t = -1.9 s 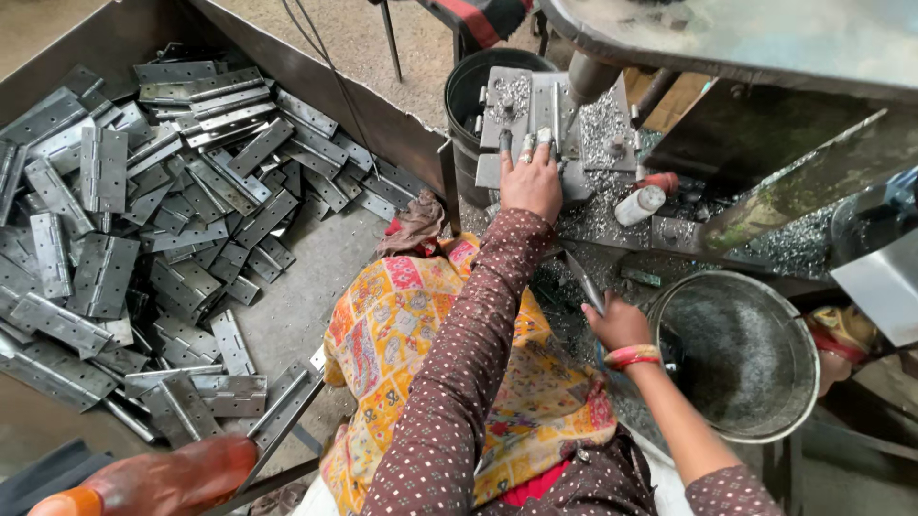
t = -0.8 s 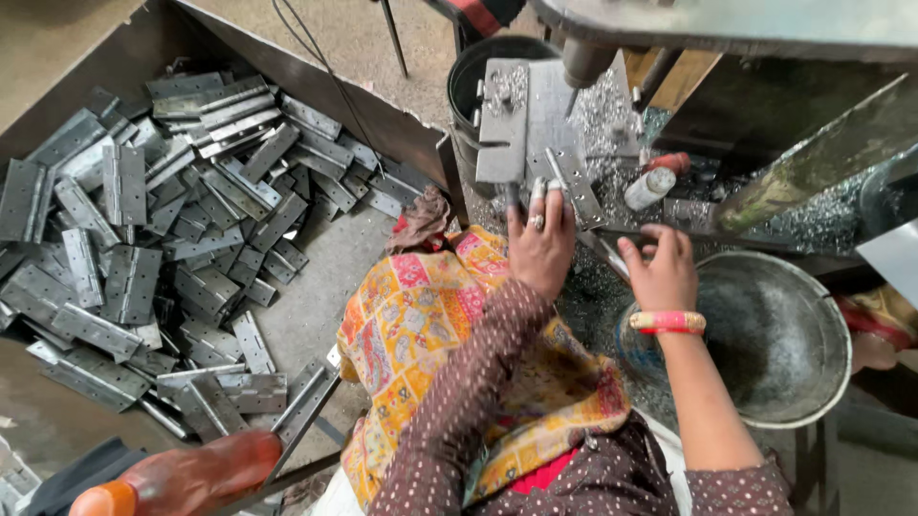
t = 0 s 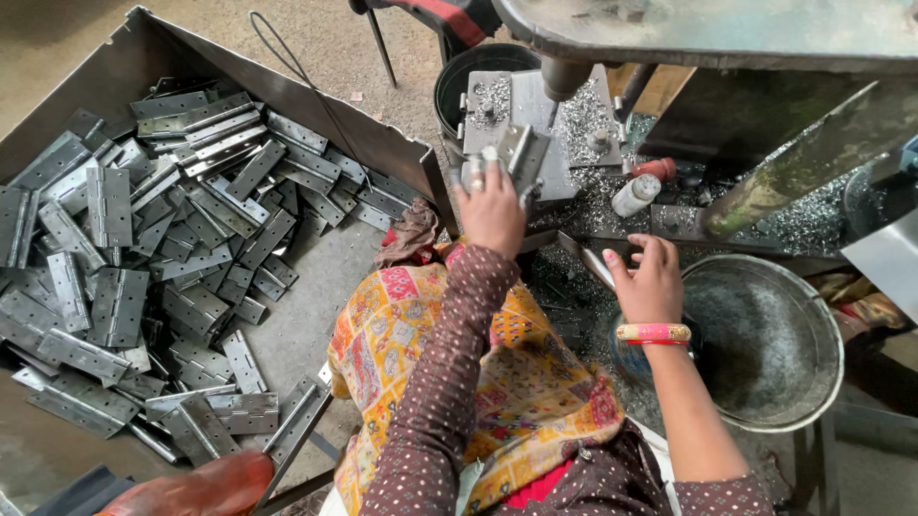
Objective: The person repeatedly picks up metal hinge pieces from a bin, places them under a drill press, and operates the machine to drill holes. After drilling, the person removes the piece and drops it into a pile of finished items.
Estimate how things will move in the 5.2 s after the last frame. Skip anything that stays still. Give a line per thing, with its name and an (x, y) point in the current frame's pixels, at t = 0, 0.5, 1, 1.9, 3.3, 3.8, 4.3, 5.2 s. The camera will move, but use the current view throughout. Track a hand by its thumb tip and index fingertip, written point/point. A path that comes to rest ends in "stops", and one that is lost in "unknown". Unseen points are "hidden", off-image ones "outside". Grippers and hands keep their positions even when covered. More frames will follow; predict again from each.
drill press feed lever: (588, 259) (582, 281) (580, 272) (581, 272) (603, 250) (600, 250) (598, 259) (591, 262)
steel hinge: (516, 161) (535, 164) (532, 149) (532, 115) hidden hidden hidden (521, 91)
steel hinge: hidden hidden hidden hidden (179, 415) (286, 355) (281, 343) (497, 159)
steel hinge: hidden hidden hidden hidden (254, 303) (309, 264) (348, 261) (348, 261)
left hand: (515, 189)/(502, 169) (530, 187)/(528, 171) (533, 177)/(529, 166) (535, 173)/(535, 168) (220, 390)/(168, 422) (331, 258)/(295, 248) (290, 357)/(248, 349) (517, 184)/(509, 154)
right hand: (608, 255)/(634, 241) (583, 306)/(608, 301) (585, 302)/(616, 300) (583, 303)/(606, 304) (607, 281)/(645, 288) (603, 278)/(640, 287) (595, 286)/(629, 293) (591, 289)/(621, 287)

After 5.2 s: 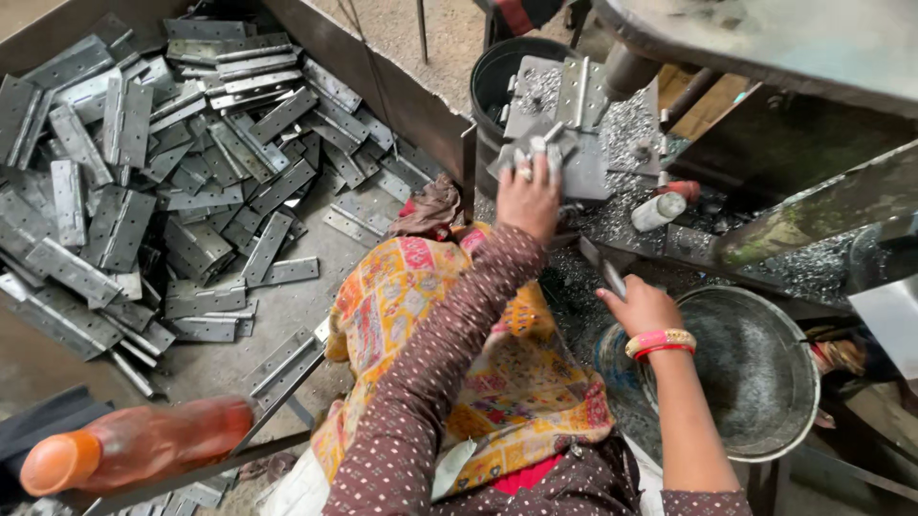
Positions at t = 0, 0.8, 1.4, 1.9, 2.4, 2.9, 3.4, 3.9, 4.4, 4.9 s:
drill press feed lever: (602, 267) (599, 275) (602, 269) (605, 266) (595, 282) (594, 281) (583, 295) (596, 266) stops
steel hinge: (534, 149) (577, 156) (575, 138) (582, 130) (579, 123) (575, 99) (571, 113) (572, 161) (601, 152) (535, 136)
left hand: (552, 176)/(550, 144) (567, 188)/(567, 171) (566, 171)/(561, 161) (571, 180)/(570, 174) (569, 171)/(567, 165) (567, 143)/(562, 148) (558, 151)/(557, 156) (566, 217)/(563, 202) (592, 168)/(586, 169) (532, 160)/(518, 127)
right hand: (599, 293)/(627, 296) (602, 304)/(626, 310) (602, 296)/(629, 301) (603, 296)/(634, 301) (593, 308)/(622, 313) (592, 311)/(617, 320) (583, 314)/(605, 322) (593, 287)/(621, 294) stops

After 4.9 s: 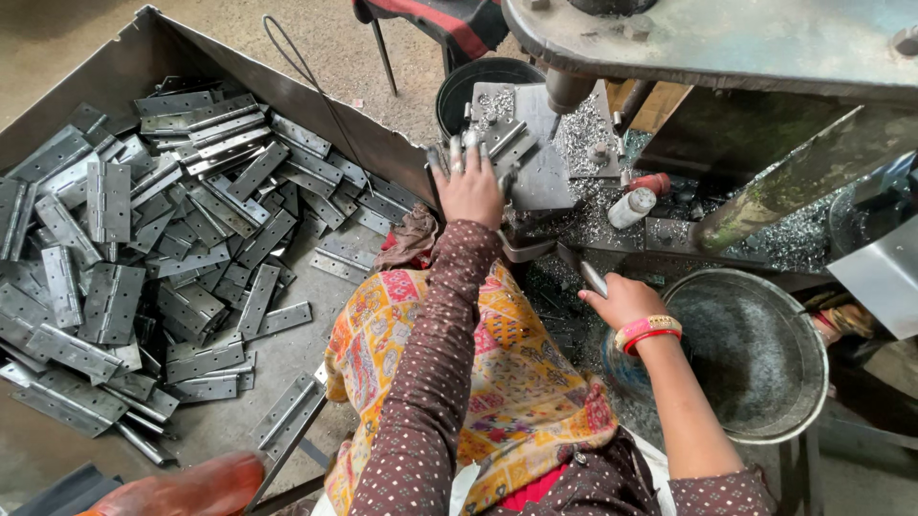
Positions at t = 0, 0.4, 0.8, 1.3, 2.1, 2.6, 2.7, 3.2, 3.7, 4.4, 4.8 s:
drill press feed lever: (582, 268) (584, 273) (581, 281) (581, 287) (583, 282) (575, 293) (582, 291) (597, 268) (600, 268) (591, 279) (594, 274)
steel hinge: (502, 149) (542, 169) (540, 159) (537, 149) (540, 127) (528, 116) (527, 115) (546, 110) stops
steel hinge: (258, 301) (258, 301) (258, 301) (258, 301) (258, 301) (258, 301) (258, 301) (247, 299) (267, 302) (457, 179) (554, 200)
left hand: (501, 174)/(483, 144) (537, 212)/(534, 195) (528, 209)/(527, 200) (531, 180)/(528, 175) (537, 186)/(536, 183) (529, 175)/(531, 174) (529, 187)/(527, 192) (258, 294)/(253, 284) (254, 313)/(250, 304) (441, 198)/(436, 169) (556, 243)/(546, 218)
right hand: (581, 295)/(611, 297) (582, 296)/(612, 297) (578, 311)/(602, 315) (580, 307)/(604, 307) (581, 313)/(607, 318) (579, 318)/(603, 321) (581, 320)/(605, 320) (596, 295)/(629, 305) (603, 299)/(633, 308) (595, 309)/(621, 311) (593, 303)/(624, 304)

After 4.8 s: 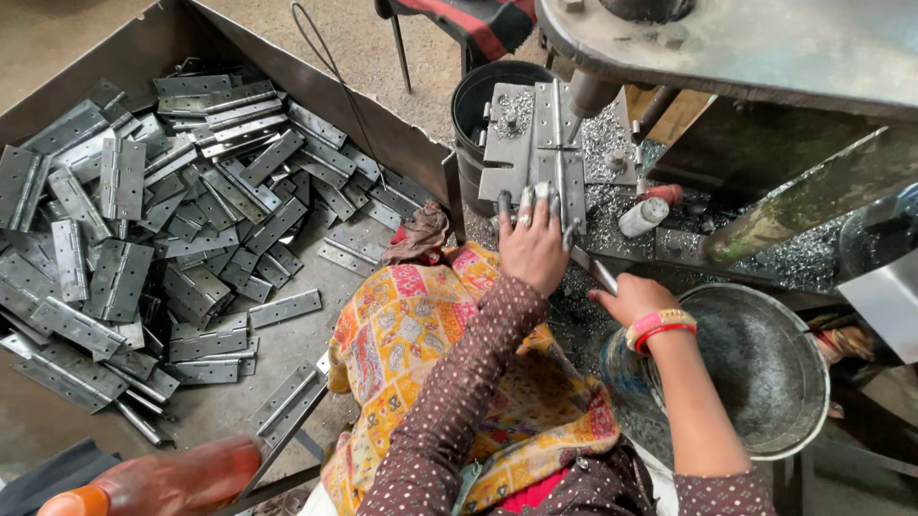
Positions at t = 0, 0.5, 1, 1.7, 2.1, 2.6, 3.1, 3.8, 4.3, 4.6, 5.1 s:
drill press feed lever: (594, 268) (587, 282) (588, 293) (589, 285) (597, 263) (591, 284) (609, 279) (595, 265) (588, 288) stops
steel hinge: (558, 189) (553, 162) (553, 153) (557, 128) (553, 113) (558, 108) (563, 203) (529, 165) (554, 166) (553, 166) (550, 140)
left hand: (558, 233)/(549, 208) (542, 201)/(538, 189) (549, 184)/(545, 177) (556, 171)/(554, 167) (549, 163)/(547, 166) (546, 152)/(547, 157) (562, 229)/(559, 218) (542, 198)/(518, 179) (546, 197)/(544, 182) (544, 196)/(542, 189) (544, 186)/(539, 180)
right hand: (591, 296)/(622, 300) (589, 310)/(612, 319) (588, 315)/(616, 323) (590, 307)/(616, 311) (596, 295)/(626, 298) (591, 309)/(614, 311) (619, 261)/(639, 256) (614, 268)/(633, 260) (587, 314)/(613, 315) stops

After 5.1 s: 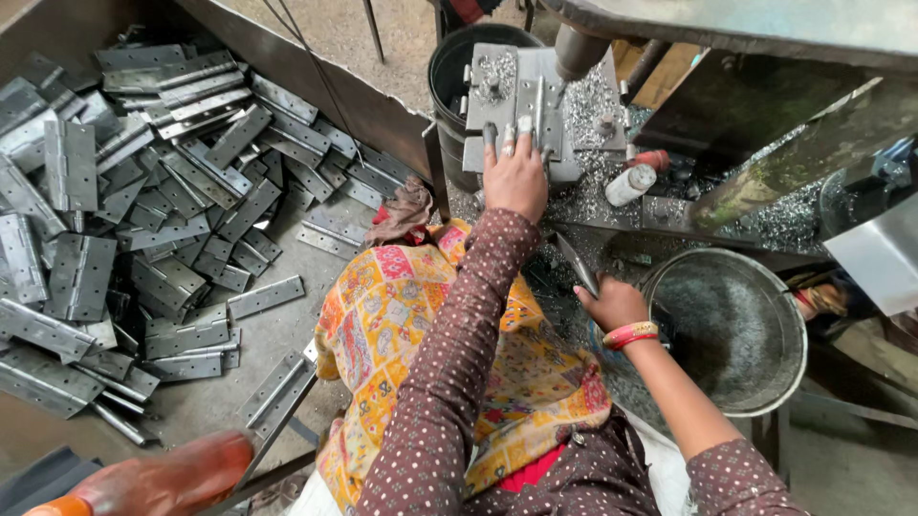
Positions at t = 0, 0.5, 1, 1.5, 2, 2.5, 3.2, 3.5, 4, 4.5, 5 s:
drill press feed lever: (577, 264) (575, 272) (579, 263) (588, 246) (572, 264) (595, 243) (584, 243) (583, 253) (576, 259) (573, 263) (577, 269)
steel hinge: (539, 116) (545, 107) (544, 82) (549, 87) (521, 75) (528, 75) (539, 76) stops
steel hinge: (265, 297) (265, 297) (265, 297) (265, 297) (265, 297) (261, 286) (261, 264) (413, 163) (539, 159) (539, 143) (540, 124)
left hand: (534, 165)/(528, 159) (543, 151)/(540, 143) (538, 136)/(537, 137) (539, 140)/(533, 142) (516, 149)/(513, 154) (260, 279)/(263, 261) (263, 274)/(245, 251) (393, 170)/(390, 131) (535, 187)/(529, 175) (536, 181)/(531, 178) (535, 164)/(530, 155)
right hand: (575, 293)/(596, 294) (574, 293)/(599, 297) (580, 287)/(609, 289) (588, 275)/(617, 277) (571, 285)/(596, 285) (590, 269)/(622, 283) (580, 270)/(608, 277) (582, 279)/(610, 282) (573, 287)/(602, 289) (575, 288)/(599, 291) (574, 298)/(602, 303)

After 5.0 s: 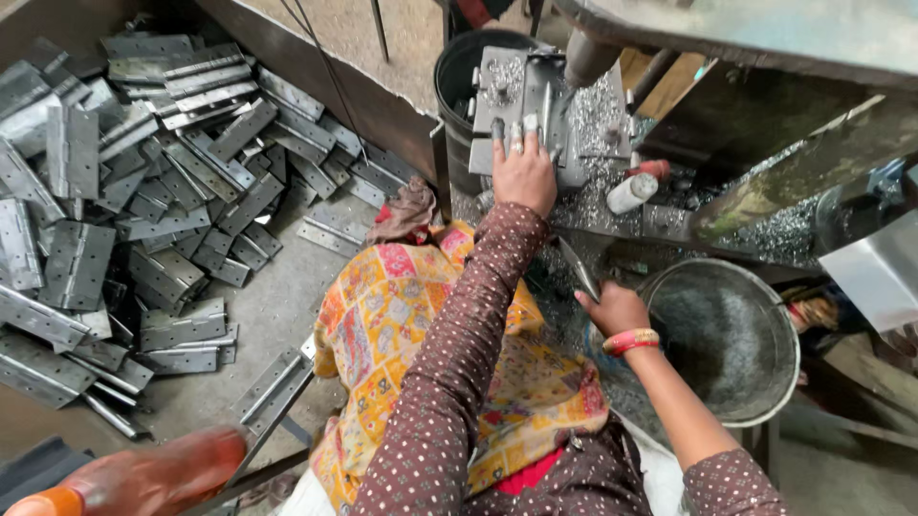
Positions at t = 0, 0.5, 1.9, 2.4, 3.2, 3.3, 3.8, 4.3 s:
drill press feed lever: (578, 268) (573, 274) (575, 273) (605, 256) (590, 249) (592, 249) (571, 264) (574, 269)
steel hinge: (545, 122) (544, 125) (545, 85) (570, 181) (533, 151) (552, 151) (543, 136) (543, 117)
left hand: (539, 162)/(533, 153) (539, 161)/(534, 150) (536, 139)/(534, 143) (564, 217)/(562, 200) (537, 193)/(519, 161) (545, 192)/(535, 170) (535, 180)/(529, 169) (536, 156)/(532, 145)
right hand: (575, 297)/(603, 303) (576, 294)/(600, 300) (572, 302)/(595, 308) (616, 233)/(644, 223) (613, 236)/(641, 224) (613, 236)/(641, 224) (570, 296)/(594, 292) (574, 293)/(596, 292)

